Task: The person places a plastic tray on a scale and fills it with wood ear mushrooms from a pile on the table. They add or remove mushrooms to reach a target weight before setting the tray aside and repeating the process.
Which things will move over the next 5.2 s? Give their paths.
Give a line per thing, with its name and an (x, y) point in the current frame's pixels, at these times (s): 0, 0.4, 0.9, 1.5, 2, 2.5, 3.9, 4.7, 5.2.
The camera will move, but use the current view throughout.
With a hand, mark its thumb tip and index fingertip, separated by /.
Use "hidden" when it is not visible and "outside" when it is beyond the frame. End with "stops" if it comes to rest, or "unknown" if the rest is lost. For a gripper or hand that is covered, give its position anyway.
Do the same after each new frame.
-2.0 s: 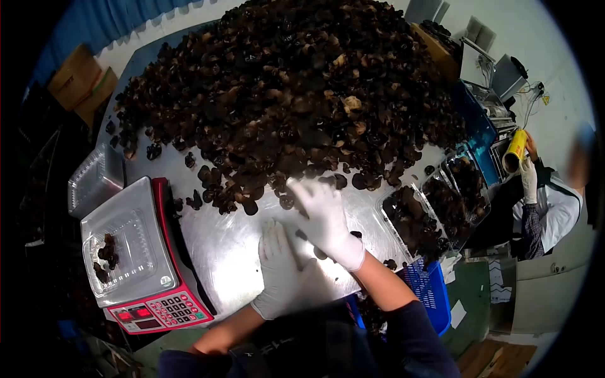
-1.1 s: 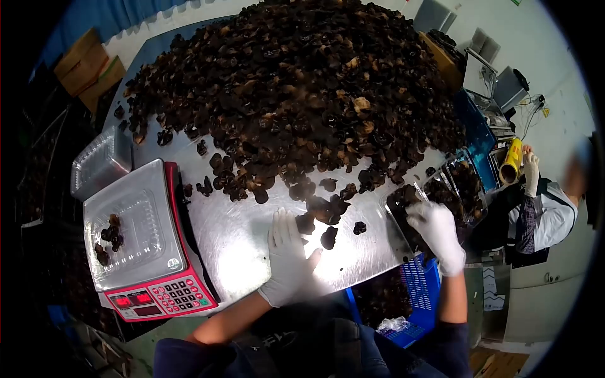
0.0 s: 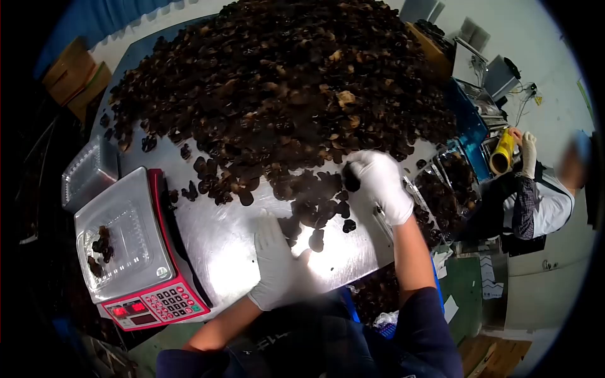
left hand: (305, 250)/(270, 214) (305, 250)/(271, 215) (301, 250)/(268, 215) (294, 260)/(255, 226) (295, 259)/(256, 225) (280, 250)/(259, 213) (277, 254)/(230, 222) (276, 250)/(231, 222) (271, 258)/(222, 224)
right hand: (354, 165)/(352, 160) (406, 164)/(409, 164) (347, 196)/(346, 182) (312, 176)/(312, 163) (374, 270)/(368, 250) (291, 230)/(287, 202) (310, 176)/(309, 165) (307, 153)/(311, 144) (319, 255)/(338, 201)

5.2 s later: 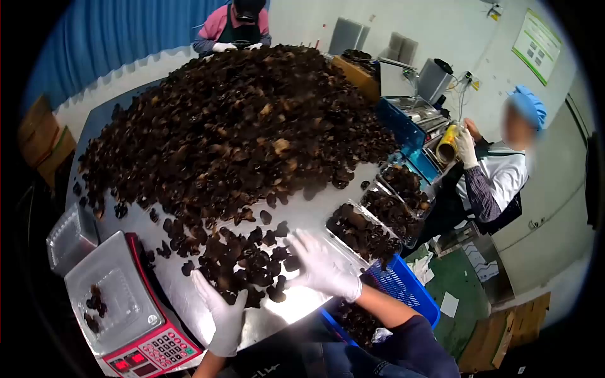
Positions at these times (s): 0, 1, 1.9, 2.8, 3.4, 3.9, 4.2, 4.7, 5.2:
handful of wood ear mushrooms: (241, 265) (244, 261) (245, 245) (244, 258) (247, 266) (247, 266) (247, 266) (240, 266) (248, 258)
left hand: (244, 296)/(196, 272) (255, 302)/(216, 272) (254, 275)/(218, 240) (258, 296)/(213, 264) (247, 304)/(202, 283) (241, 305)/(201, 282) (260, 314)/(208, 286) (246, 289)/(227, 252) (247, 269)/(241, 251)
right hand: (286, 285)/(290, 235) (266, 299)/(266, 252) (273, 279)/(276, 255) (276, 270)/(277, 246) (278, 273)/(282, 248) (295, 263)/(300, 245) (288, 290)/(308, 244) (258, 293)/(239, 252) (257, 269)/(245, 252)

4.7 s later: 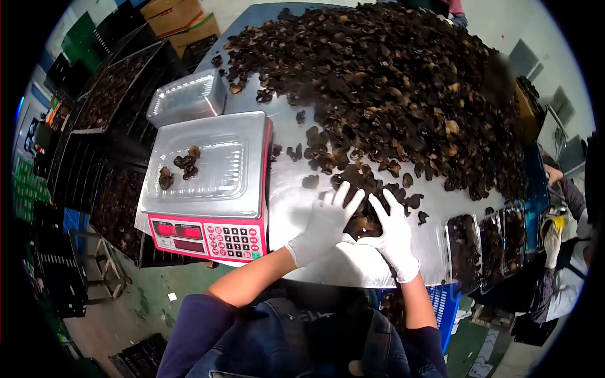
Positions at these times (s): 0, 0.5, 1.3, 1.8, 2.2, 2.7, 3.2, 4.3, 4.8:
handful of wood ear mushrooms: (364, 210) (379, 207) (213, 145) (195, 157) (189, 165) stops
small bunch of wood ear mushrooms: hidden hidden hidden hidden hidden hidden hidden (393, 196) (315, 163)
left hand: (349, 232)/(360, 190) (368, 216)/(375, 197) (203, 160)/(200, 138) (179, 174)/(174, 147) (169, 159)/(165, 147) (140, 207)/(134, 194) (306, 266)/(309, 252) (372, 186)/(370, 181) (157, 158)/(155, 151)
right hand: (359, 243)/(373, 197) (377, 222)/(379, 201) (217, 158)/(203, 136) (196, 175)/(192, 132) (261, 112)/(257, 99) (208, 120)/(200, 117) (372, 201)/(376, 188) (391, 197)/(392, 187) (289, 169)/(285, 158)

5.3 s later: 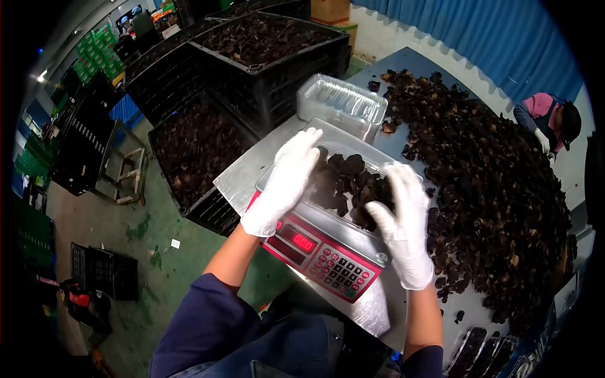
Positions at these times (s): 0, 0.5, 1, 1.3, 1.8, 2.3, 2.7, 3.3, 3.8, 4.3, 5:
clear plastic tray: (345, 187) (345, 187) (345, 187) (345, 187) (345, 187) (345, 187) (345, 187) (431, 269) (482, 355) (477, 363) (488, 362)
handful of wood ear mushrooms: (342, 181) (342, 181) (342, 181) (342, 181) (342, 181) (342, 181) (342, 181) (436, 273) (487, 355) (483, 362) hidden
small bunch of wood ear mushrooms: (378, 197) (369, 206) (369, 206) (369, 206) hidden hidden hidden hidden hidden hidden hidden
few wood ear mushroom pieces: hidden hidden (441, 269) (437, 271) (439, 246) (379, 192) (356, 187) hidden hidden hidden hidden
left hand: (314, 153)/(318, 137) (281, 138)/(291, 128) (383, 289)/(401, 277) (414, 289)/(416, 278) (356, 190)/(371, 178) (312, 159)/(326, 141) (293, 148)/(293, 134) (415, 233)/(416, 214) (467, 314)/(476, 297) (447, 289)/(454, 271) (372, 111)/(375, 103)
right hand: (367, 205)/(386, 169) (442, 206)/(458, 192) (451, 284)/(457, 275) (435, 276)/(442, 265) (439, 249)/(442, 239) (376, 202)/(381, 183) (411, 200)/(430, 187) (471, 293)/(465, 278) outside outside outside

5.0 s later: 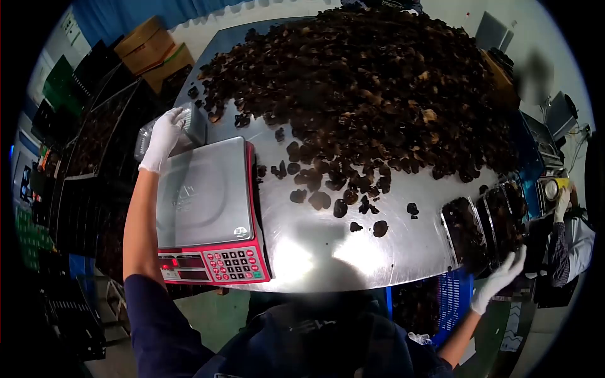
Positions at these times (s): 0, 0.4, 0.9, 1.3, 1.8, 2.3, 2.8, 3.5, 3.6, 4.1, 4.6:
clear plastic tray: (175, 128) (175, 125) (172, 129) (173, 130) (165, 177) (181, 199) stops
left hand: (182, 121)/(182, 112) (177, 128)/(182, 131) (175, 139)/(179, 135) (173, 136)/(178, 133) (178, 196)/(183, 181) (322, 247)/(317, 209) (347, 226)/(309, 186) (341, 251)/(304, 202) (341, 252)/(304, 204) (324, 252)/(299, 196) (326, 222)/(319, 163)
right hand: (510, 253)/(521, 246) (348, 205)/(376, 166) (278, 183)/(271, 167) (379, 174)/(379, 164) (377, 199)/(381, 196) (401, 205)/(405, 192) (335, 164)/(337, 146) (349, 169)/(348, 160) (326, 159)/(325, 145) (366, 221)/(373, 172) (341, 222)/(349, 161)

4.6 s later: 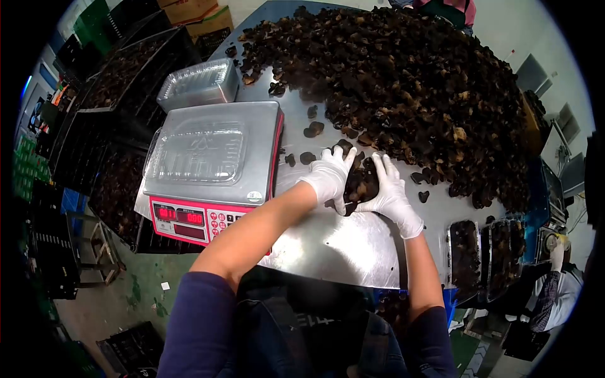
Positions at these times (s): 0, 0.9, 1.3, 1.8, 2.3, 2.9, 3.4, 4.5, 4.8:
handful of wood ear mushrooms: (359, 180) (287, 120) (191, 132) (196, 129) (203, 142) stops
small bunch of wood ear mushrooms: hidden hidden hidden hidden (322, 204) (363, 200) (336, 153) (172, 128) (178, 128)
left hand: (341, 210)/(347, 149) (289, 139)/(283, 110) (196, 156)/(193, 123) (199, 143)/(166, 112) (190, 155)/(170, 118) (344, 217)/(342, 203) (317, 163)/(314, 146) (175, 145)/(168, 124) (167, 132)/(166, 118)
right hand: (355, 213)/(377, 154) (291, 132)/(286, 96) (202, 143)/(202, 119) (207, 146)/(202, 109) (344, 139)/(345, 125) (360, 206)/(369, 187) (341, 158)/(345, 140) (172, 133)/(176, 112) (192, 118)/(196, 111)

